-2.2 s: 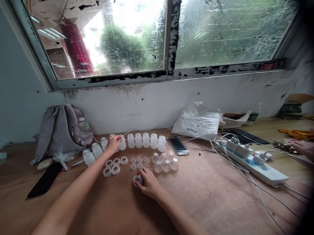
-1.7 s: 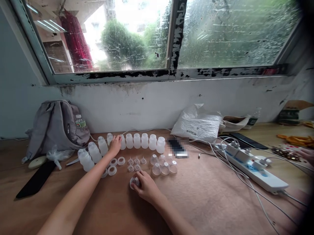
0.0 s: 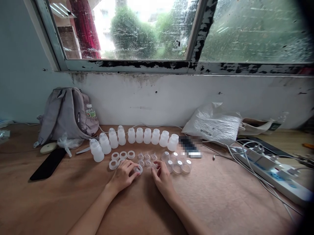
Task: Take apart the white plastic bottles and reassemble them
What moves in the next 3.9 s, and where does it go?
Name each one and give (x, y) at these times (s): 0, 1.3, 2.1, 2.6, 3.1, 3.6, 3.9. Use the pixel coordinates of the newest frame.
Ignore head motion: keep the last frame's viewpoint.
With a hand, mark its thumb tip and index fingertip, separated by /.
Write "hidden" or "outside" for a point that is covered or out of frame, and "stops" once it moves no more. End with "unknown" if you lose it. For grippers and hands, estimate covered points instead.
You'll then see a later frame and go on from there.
white screw ring: (139, 170) (131, 164) stops
white plastic bottle: (122, 138) (122, 138) (122, 138) (123, 138) (132, 151) (148, 175) (154, 186)
clear bottle cap: (120, 129) (120, 129) (120, 129) (120, 128) (120, 144) (147, 163) (154, 163)
left hand: (138, 173)/(139, 169) (133, 167)/(133, 158) (134, 165)/(130, 154) (124, 129)/(122, 125) (127, 145)/(123, 137) (149, 173)/(142, 159) (157, 186)/(154, 177)
right hand: (154, 169)/(153, 165) (158, 165)/(155, 160) (157, 165)/(155, 158) (157, 165)/(156, 159) (156, 166)/(156, 157) (157, 165)/(155, 159) (155, 170)/(153, 163)

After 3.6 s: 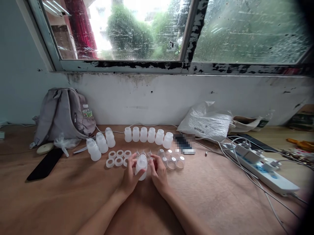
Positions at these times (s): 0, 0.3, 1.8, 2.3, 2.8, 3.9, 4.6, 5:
white plastic bottle: (141, 170) (146, 179) (144, 191) (144, 191) (144, 191) (145, 177) (141, 188) (138, 186)
clear bottle cap: (142, 159) (149, 159) (194, 159) (190, 163) stops
white screw ring: hidden hidden (154, 176) (155, 175) (154, 174) (153, 169) (151, 172) (149, 170)
clear silicone nipple: hidden hidden (159, 172) (158, 170) (158, 170) hidden (156, 168) (153, 165)
left hand: (143, 169)/(137, 156) (151, 180)/(149, 173) (146, 183)/(156, 191) (148, 184)/(157, 189) (147, 183)/(156, 188) (150, 187)/(149, 180) (143, 175)/(154, 180) (139, 168)/(152, 183)
right hand: (152, 161)/(150, 156) (149, 166)/(147, 159) (193, 159)/(194, 157) (191, 159)/(188, 157) (191, 159)/(187, 155) (148, 166)/(155, 173) (156, 159)/(156, 165) (154, 159)/(153, 153)

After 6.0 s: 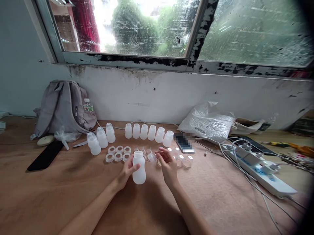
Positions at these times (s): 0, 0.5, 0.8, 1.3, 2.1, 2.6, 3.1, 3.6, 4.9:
white plastic bottle: (139, 169) (136, 161) (122, 132) stops
white screw ring: (152, 158) (149, 161) (147, 164) (141, 171) (143, 169) (141, 170) (137, 173) (128, 174) (107, 167)
clear silicone nipple: (156, 155) (152, 157) (150, 162) (144, 167) (144, 166) (143, 169) (139, 172) (136, 169) (137, 164)
left hand: (140, 164)/(142, 159) (139, 165)/(136, 151) (126, 137)/(123, 126) (122, 135)/(122, 129) (124, 135)/(121, 124) (135, 173)/(140, 163) (139, 179)/(140, 170) (128, 180)/(128, 171) (110, 160)/(109, 151)
right hand: (158, 154)/(159, 149) (153, 157)/(153, 153) (151, 160)/(150, 156) (145, 165)/(142, 160) (141, 169)/(142, 166) (143, 164)/(144, 169) (136, 171)/(142, 173) (137, 171)/(138, 169) (140, 164)/(140, 160)

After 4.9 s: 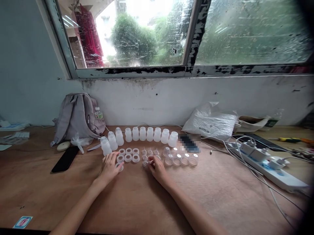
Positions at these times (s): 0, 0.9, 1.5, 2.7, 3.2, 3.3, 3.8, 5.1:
white plastic bottle: (120, 138) (136, 137) (146, 167) (173, 146) (186, 146) (185, 145) (180, 144) (152, 178)
clear bottle cap: (118, 131) (127, 129) (133, 157) (141, 158) (168, 168) (170, 168) (172, 168) hidden
white screw ring: hidden hidden hidden (166, 137) (183, 135) (182, 135) (176, 134) (159, 160)
clear silicone nipple: hidden hidden hidden (164, 133) (182, 129) (181, 129) (175, 129) (161, 157)
left hand: (122, 161)/(120, 153) (130, 130)/(127, 127) (134, 150)/(135, 151) (144, 158)/(142, 152) (172, 173)/(170, 160) (173, 173)/(171, 161) (177, 173)/(172, 160) (153, 167)/(161, 177)
right hand: (149, 164)/(148, 160) (159, 157)/(155, 154) (147, 171)/(147, 166) (172, 151)/(177, 145) (188, 147)/(190, 145) (188, 147)/(189, 145) (184, 147)/(185, 145) (162, 160)/(154, 155)

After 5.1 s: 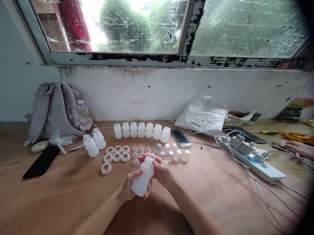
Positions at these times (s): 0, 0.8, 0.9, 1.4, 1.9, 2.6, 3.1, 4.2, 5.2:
white plastic bottle: (118, 131) (118, 131) (118, 131) (118, 131) (118, 131) (118, 131) hidden (110, 134) (110, 134)
white plastic bottle: (142, 179) (140, 177) (140, 176) (146, 166) (146, 166) (110, 132) hidden (110, 134) (110, 134)
white screw ring: (149, 161) (151, 160) (151, 158) (160, 148) (161, 148) (145, 165) (139, 174) (137, 167) (117, 168)
clear silicone nipple: (152, 156) (154, 156) (155, 154) (164, 150) (165, 150) (147, 162) (142, 170) (141, 166) (144, 162)
left hand: (143, 168)/(151, 178) (138, 163)/(151, 179) (138, 162)/(154, 174) (151, 173)/(146, 161) (151, 163)/(149, 155) (113, 129)/(111, 124) unknown
right hand: (152, 161)/(144, 155) (156, 153)/(154, 154) (158, 152)/(155, 151) (168, 147)/(166, 145) (169, 147)/(167, 145) (148, 162)/(145, 163) (142, 170)/(140, 171) (144, 170)/(143, 168) (146, 163)/(144, 160)

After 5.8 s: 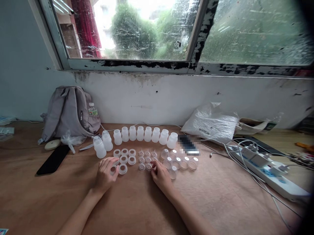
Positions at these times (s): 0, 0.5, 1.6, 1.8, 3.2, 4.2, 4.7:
white plastic bottle: (107, 142) (107, 142) (143, 161) (142, 166) (148, 182) (151, 182) (142, 182)
clear bottle cap: (105, 134) (105, 134) (133, 149) (137, 154) (186, 151) (181, 165) (179, 173)
left hand: (116, 166)/(119, 160) (109, 135)/(103, 133) (134, 149)/(132, 141) (137, 157)/(140, 150) (152, 176)/(157, 171) (160, 184)/(157, 175) (142, 173)/(151, 175)
right hand: (155, 170)/(150, 164) (156, 170)/(151, 164) (157, 163)/(151, 158) (150, 167)/(146, 165) (184, 150)/(184, 146) (153, 161)/(155, 154) (144, 160)/(140, 161)

